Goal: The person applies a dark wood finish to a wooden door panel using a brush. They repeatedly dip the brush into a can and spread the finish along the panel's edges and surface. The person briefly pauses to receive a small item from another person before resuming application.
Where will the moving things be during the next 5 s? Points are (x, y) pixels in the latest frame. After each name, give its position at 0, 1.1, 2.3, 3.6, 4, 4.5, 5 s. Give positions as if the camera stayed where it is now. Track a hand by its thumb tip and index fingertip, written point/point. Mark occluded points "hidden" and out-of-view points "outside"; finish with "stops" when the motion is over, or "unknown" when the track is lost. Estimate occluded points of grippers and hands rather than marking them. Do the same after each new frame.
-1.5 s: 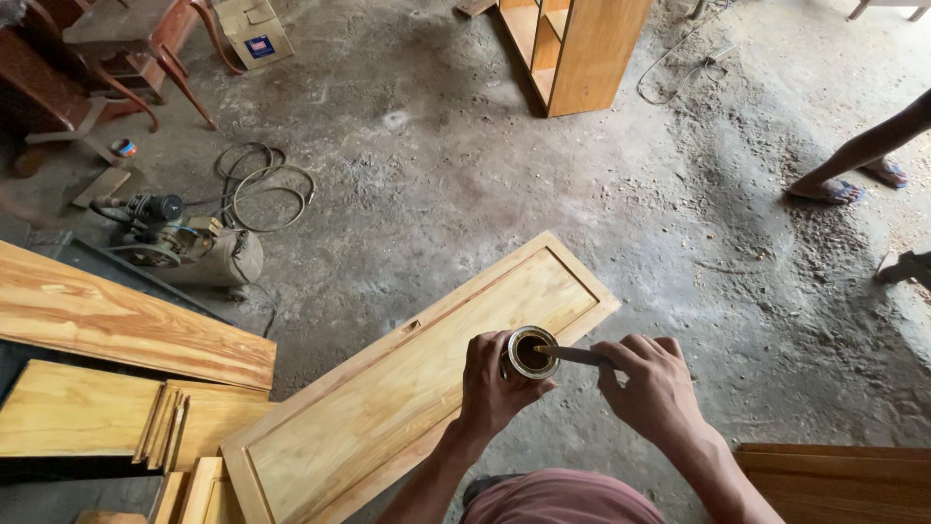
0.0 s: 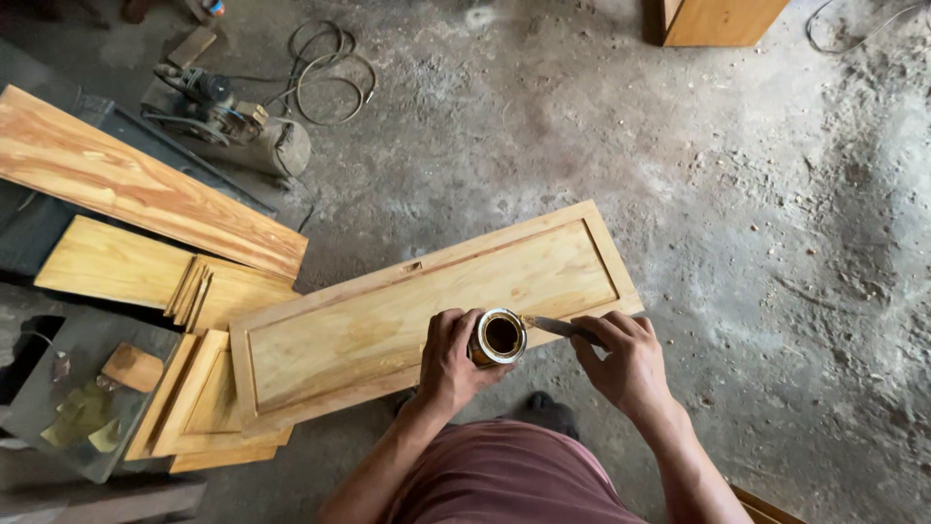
small yellow can of wood finish: (499, 338) (401, 249) (406, 261) (396, 243) stops
thin metal applicator knife: (570, 330) (449, 258) (452, 245) (457, 213) (448, 210) (500, 257) (492, 250)
left hand: (510, 366)/(482, 311) (405, 273)/(391, 226) (422, 274)/(406, 244) (409, 243)/(399, 240) stops
right hand: (578, 339)/(577, 325) (454, 267)/(455, 255) (458, 251)/(455, 243) (465, 223)/(457, 213) (464, 213)/(453, 203) (501, 263)/(497, 256) (491, 260)/(486, 252)

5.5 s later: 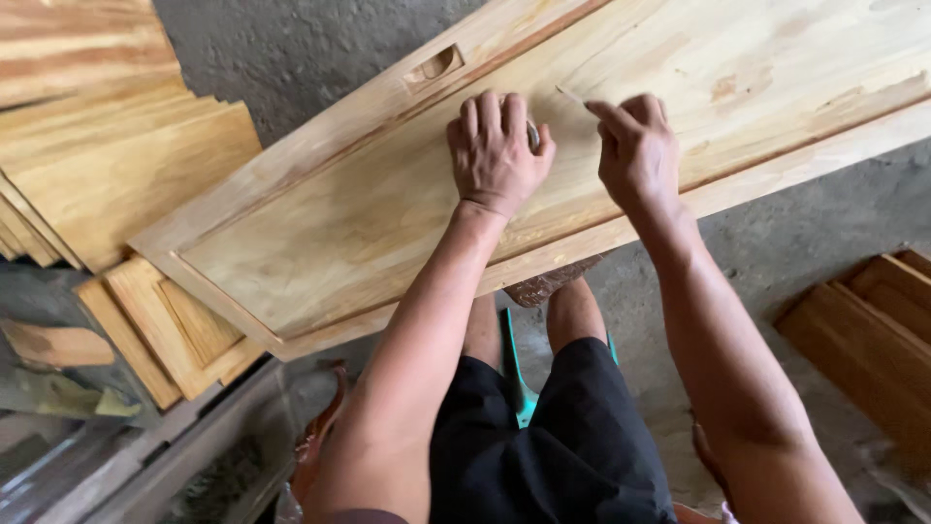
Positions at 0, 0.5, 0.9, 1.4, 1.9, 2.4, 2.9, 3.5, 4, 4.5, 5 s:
small yellow can of wood finish: (511, 130) (369, 213) (369, 232) (368, 237) (372, 234) (373, 232) (370, 228) (381, 227) (380, 230) (383, 225) (386, 225)
thin metal applicator knife: (596, 112) (561, 158) (549, 107) (552, 102) (544, 87) (519, 106) (518, 113) (602, 113) (577, 129) (569, 132) (499, 191)
left hand: (541, 126)/(515, 105) (388, 213)/(360, 206) (383, 223)/(371, 229) (385, 227)/(373, 236) (389, 224)/(375, 232) (391, 222)/(377, 229) (388, 219)/(373, 225) (395, 222)/(378, 226) (393, 224)/(378, 229) (398, 221)/(379, 224) (399, 216)/(383, 219)
right hand: (610, 118)/(595, 102) (574, 166)/(557, 152) (535, 105)/(509, 107) (537, 87)/(502, 88) (516, 82)/(495, 86) (515, 97)/(481, 96) (520, 107)/(492, 99) (620, 124)/(605, 109) (569, 137)/(560, 135) (577, 145)/(582, 138) (523, 202)/(501, 187)

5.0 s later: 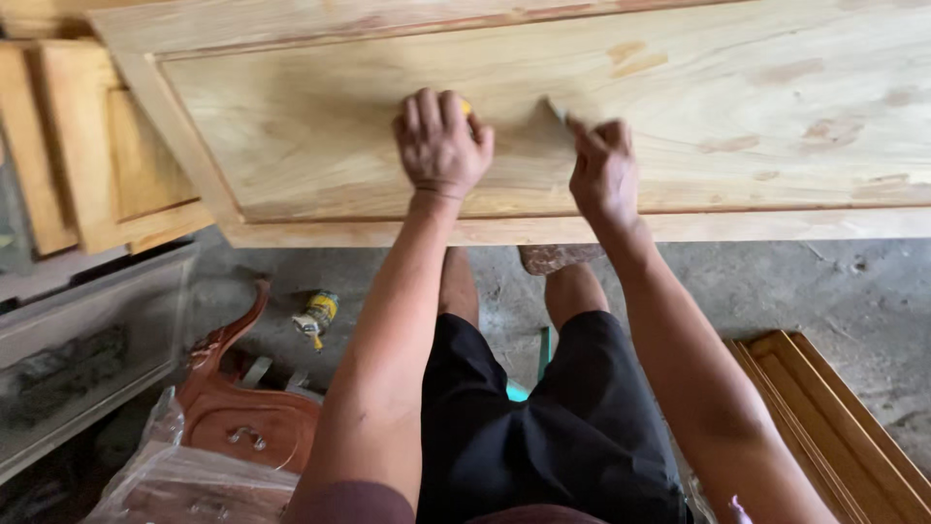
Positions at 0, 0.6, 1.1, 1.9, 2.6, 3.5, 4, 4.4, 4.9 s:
small yellow can of wood finish: (452, 119) (428, 122) (431, 128) (263, 137) (276, 135) (288, 132) (288, 135) (362, 158) (430, 254)
thin metal applicator knife: (570, 125) (559, 184) (436, 137) (390, 79) (351, 12) (300, 9) (332, 48) (406, 192) (443, 245)
left hand: (473, 114)/(457, 111) (428, 175)/(374, 122) (433, 136)/(413, 100) (324, 151)/(233, 106) (317, 138)/(282, 108) (329, 142)/(295, 108) (334, 145)/(296, 114) (383, 181)/(372, 133) (425, 263)/(448, 231)
right hand: (590, 145)/(575, 122) (578, 199)/(565, 183) (432, 147)/(434, 140) (418, 100)/(392, 79) (364, 23)/outside (336, 25)/outside (346, 45)/(338, 42) (422, 214)/(404, 187) (462, 324)/(470, 308)

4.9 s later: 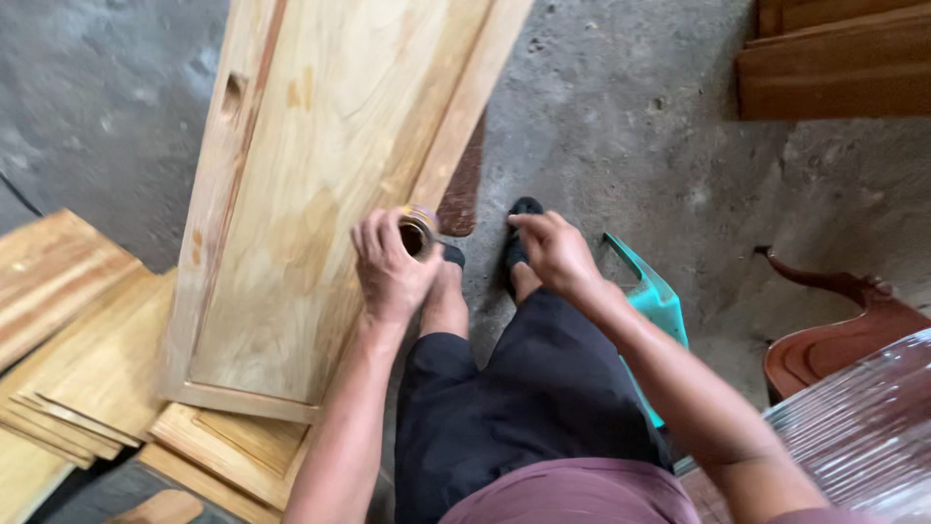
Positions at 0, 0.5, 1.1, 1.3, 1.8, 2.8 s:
small yellow can of wood finish: (413, 234) (528, 279) (547, 247) (534, 242) (576, 93) outside
thin metal applicator knife: (429, 217) (491, 212) (506, 152) (530, 143) outside outside
left hand: (433, 242)/(403, 207) (551, 292)/(548, 252) (551, 292)/(581, 204) (561, 270)/(529, 193) (614, 128)/(571, 35) outside
right hand: (519, 242)/(512, 225) (498, 232)/(480, 232) (515, 188)/(493, 200) (535, 153)/(513, 169) outside outside

